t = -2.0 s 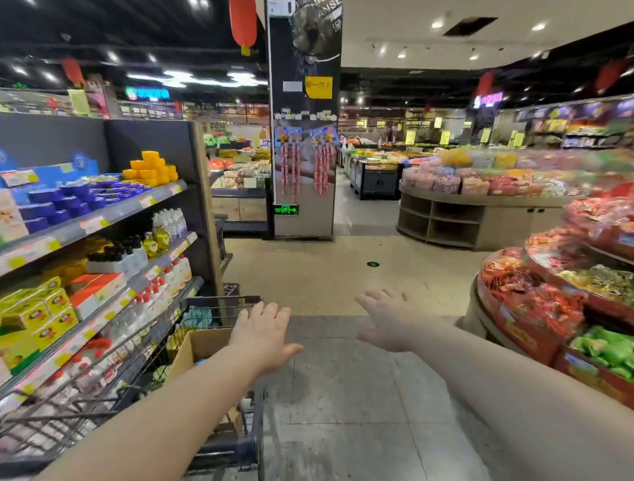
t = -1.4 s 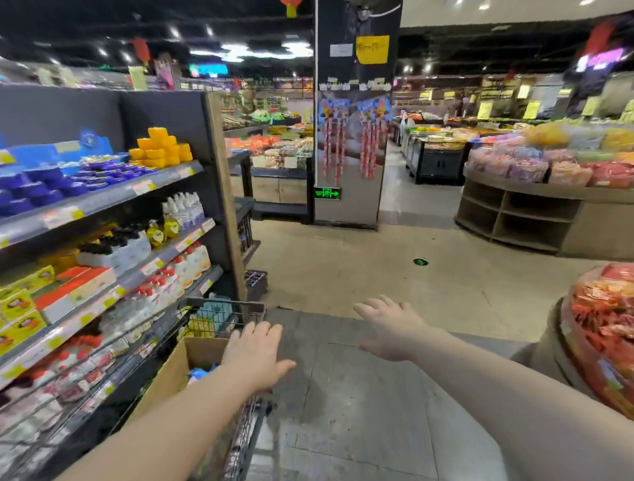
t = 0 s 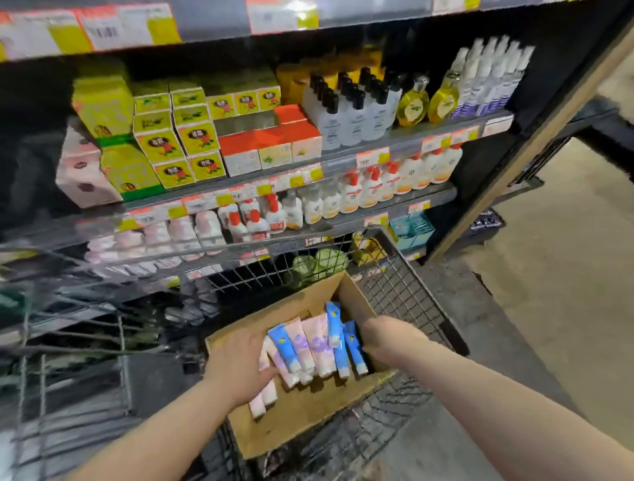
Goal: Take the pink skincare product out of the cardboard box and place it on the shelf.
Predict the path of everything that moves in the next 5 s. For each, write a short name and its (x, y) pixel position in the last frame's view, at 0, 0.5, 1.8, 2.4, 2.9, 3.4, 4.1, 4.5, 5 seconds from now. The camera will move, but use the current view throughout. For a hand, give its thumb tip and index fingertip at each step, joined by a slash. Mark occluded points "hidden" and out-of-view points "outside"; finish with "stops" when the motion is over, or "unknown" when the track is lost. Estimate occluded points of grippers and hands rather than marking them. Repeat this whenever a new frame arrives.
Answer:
blue skincare tube: (284, 348) (284, 348) (272, 348) (187, 321) hidden hidden hidden hidden hidden
blue skincare tube: (334, 323) (334, 323) (326, 319) (245, 273) outside hidden hidden hidden hidden
left hand: (282, 363)/(266, 341) (292, 355)/(277, 343) (283, 347)/(270, 347) (209, 318)/(180, 321) unknown
right hand: (363, 345)/(364, 337) (338, 335)/(338, 326) (318, 324)/(325, 308) (233, 290)/(237, 257) outside unknown

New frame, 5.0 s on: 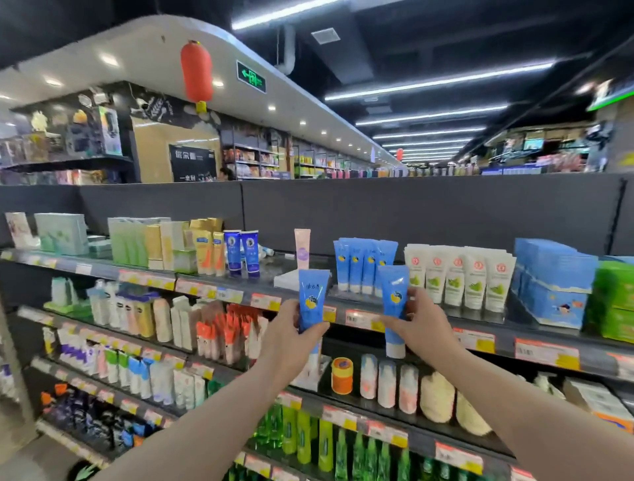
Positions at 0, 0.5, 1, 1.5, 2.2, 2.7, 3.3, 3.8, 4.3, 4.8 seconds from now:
blue skincare tube: (312, 309) (324, 280) (331, 254) (336, 244) (352, 257) (356, 258) (361, 267) (359, 266) (356, 265) (327, 262)
blue skincare tube: (394, 307) (390, 272) (374, 260) (369, 260) (368, 265) (371, 266) (371, 267) (371, 267) (368, 266) (342, 257)
left hand: (327, 322)/(314, 306) (338, 288)/(329, 275) (341, 263)/(335, 253) (350, 253)/(343, 244) (367, 267)/(360, 258) (369, 273)/(366, 262) (368, 283)/(367, 270) (366, 285)/(366, 270) (364, 281)/(360, 267) (354, 254)/(356, 226)
right hand: (378, 315)/(395, 293) (387, 279)/(399, 265) (366, 268)/(375, 257) (366, 271)/(376, 260) (367, 278)/(378, 265) (371, 280)/(380, 265) (374, 281)/(382, 265) (376, 278)/(381, 265) (375, 275)/(386, 263) (377, 260)/(388, 238)

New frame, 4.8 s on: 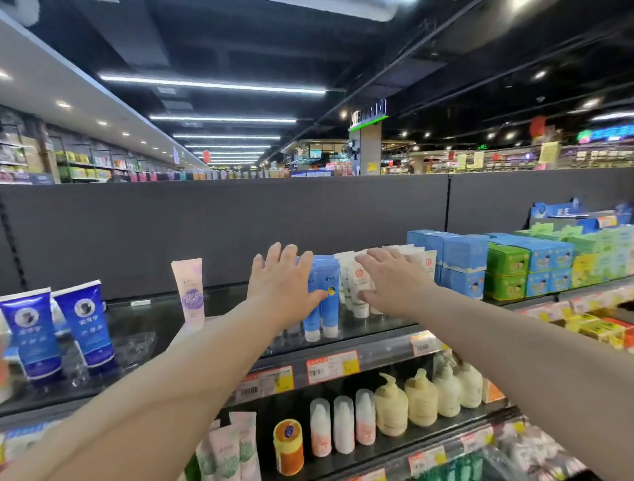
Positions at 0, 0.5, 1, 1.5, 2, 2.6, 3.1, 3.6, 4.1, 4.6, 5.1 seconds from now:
left hand: (326, 285)/(308, 245) (422, 339)/(398, 272) outside unknown
right hand: (357, 286)/(355, 254) (478, 336)/(477, 286) unknown

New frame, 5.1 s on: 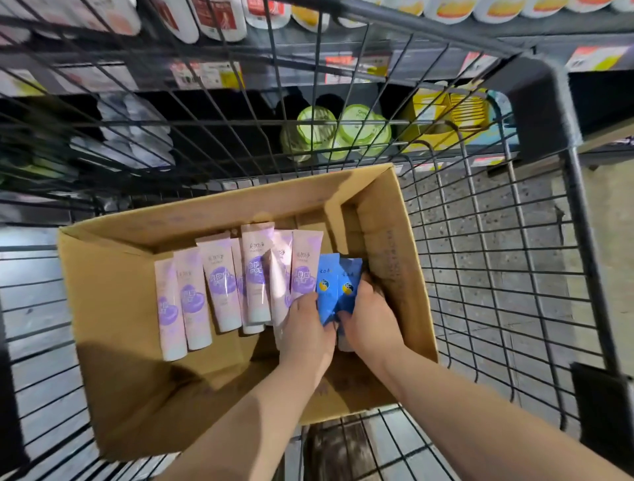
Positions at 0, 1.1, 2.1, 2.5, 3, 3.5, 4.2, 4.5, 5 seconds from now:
blue skincare tube: (327, 292) (271, 279) hidden hidden hidden hidden hidden hidden hidden
blue skincare tube: (348, 297) (319, 282) hidden hidden hidden hidden hidden hidden hidden
left hand: (332, 315)/(316, 293) (295, 322)/(270, 294) unknown
right hand: (343, 306)/(351, 285) (314, 288)/(317, 257) unknown

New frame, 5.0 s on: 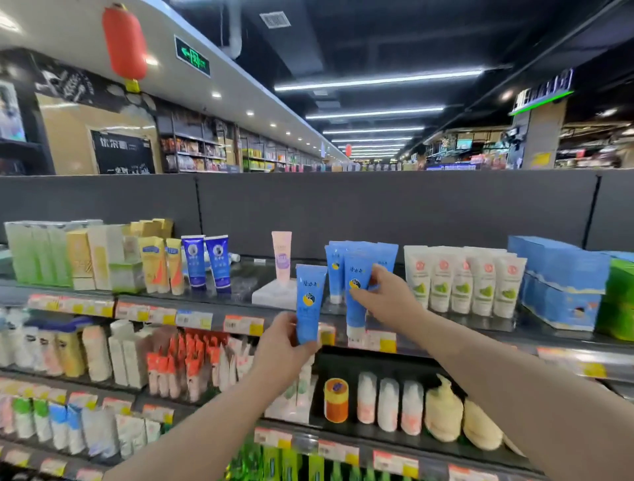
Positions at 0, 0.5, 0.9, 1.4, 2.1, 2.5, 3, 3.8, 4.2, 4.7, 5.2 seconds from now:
blue skincare tube: (308, 308) (310, 255) (305, 247) (300, 250) (304, 252) (306, 253) (311, 249) (315, 258) (318, 264) (319, 264) (328, 267)
blue skincare tube: (357, 294) (338, 249) (343, 263) (342, 271) (343, 272) (345, 278) stops
left hand: (318, 340)/(307, 317) (318, 283)/(310, 269) (318, 277)/(309, 263) (316, 278)/(309, 264) (319, 280)/(311, 264) (319, 281)/(313, 266) (328, 280)/(321, 266) (328, 311)/(315, 314) (328, 312)/(317, 310) (328, 312)/(317, 309) (331, 267)/(315, 248)
right hand: (351, 286)/(352, 279) (340, 241)/(348, 237) (343, 247)/(345, 242) (340, 254)/(344, 251) (341, 254)/(345, 251) (343, 259)/(347, 256) (322, 242)/(325, 236) (327, 252)/(330, 250) (329, 258)/(333, 257) (331, 256)/(333, 253) (354, 245)/(354, 229)

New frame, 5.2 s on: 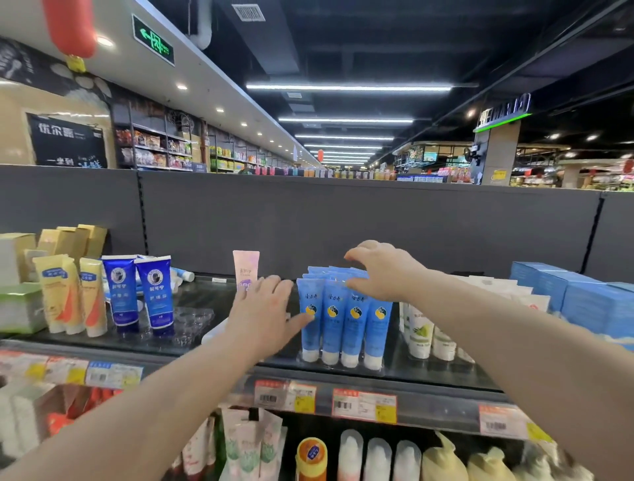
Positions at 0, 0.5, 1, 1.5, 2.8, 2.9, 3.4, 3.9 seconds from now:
left hand: (312, 309)/(291, 279) (362, 345)/(339, 280) outside unknown
right hand: (345, 279)/(343, 255) (429, 350)/(437, 297) unknown

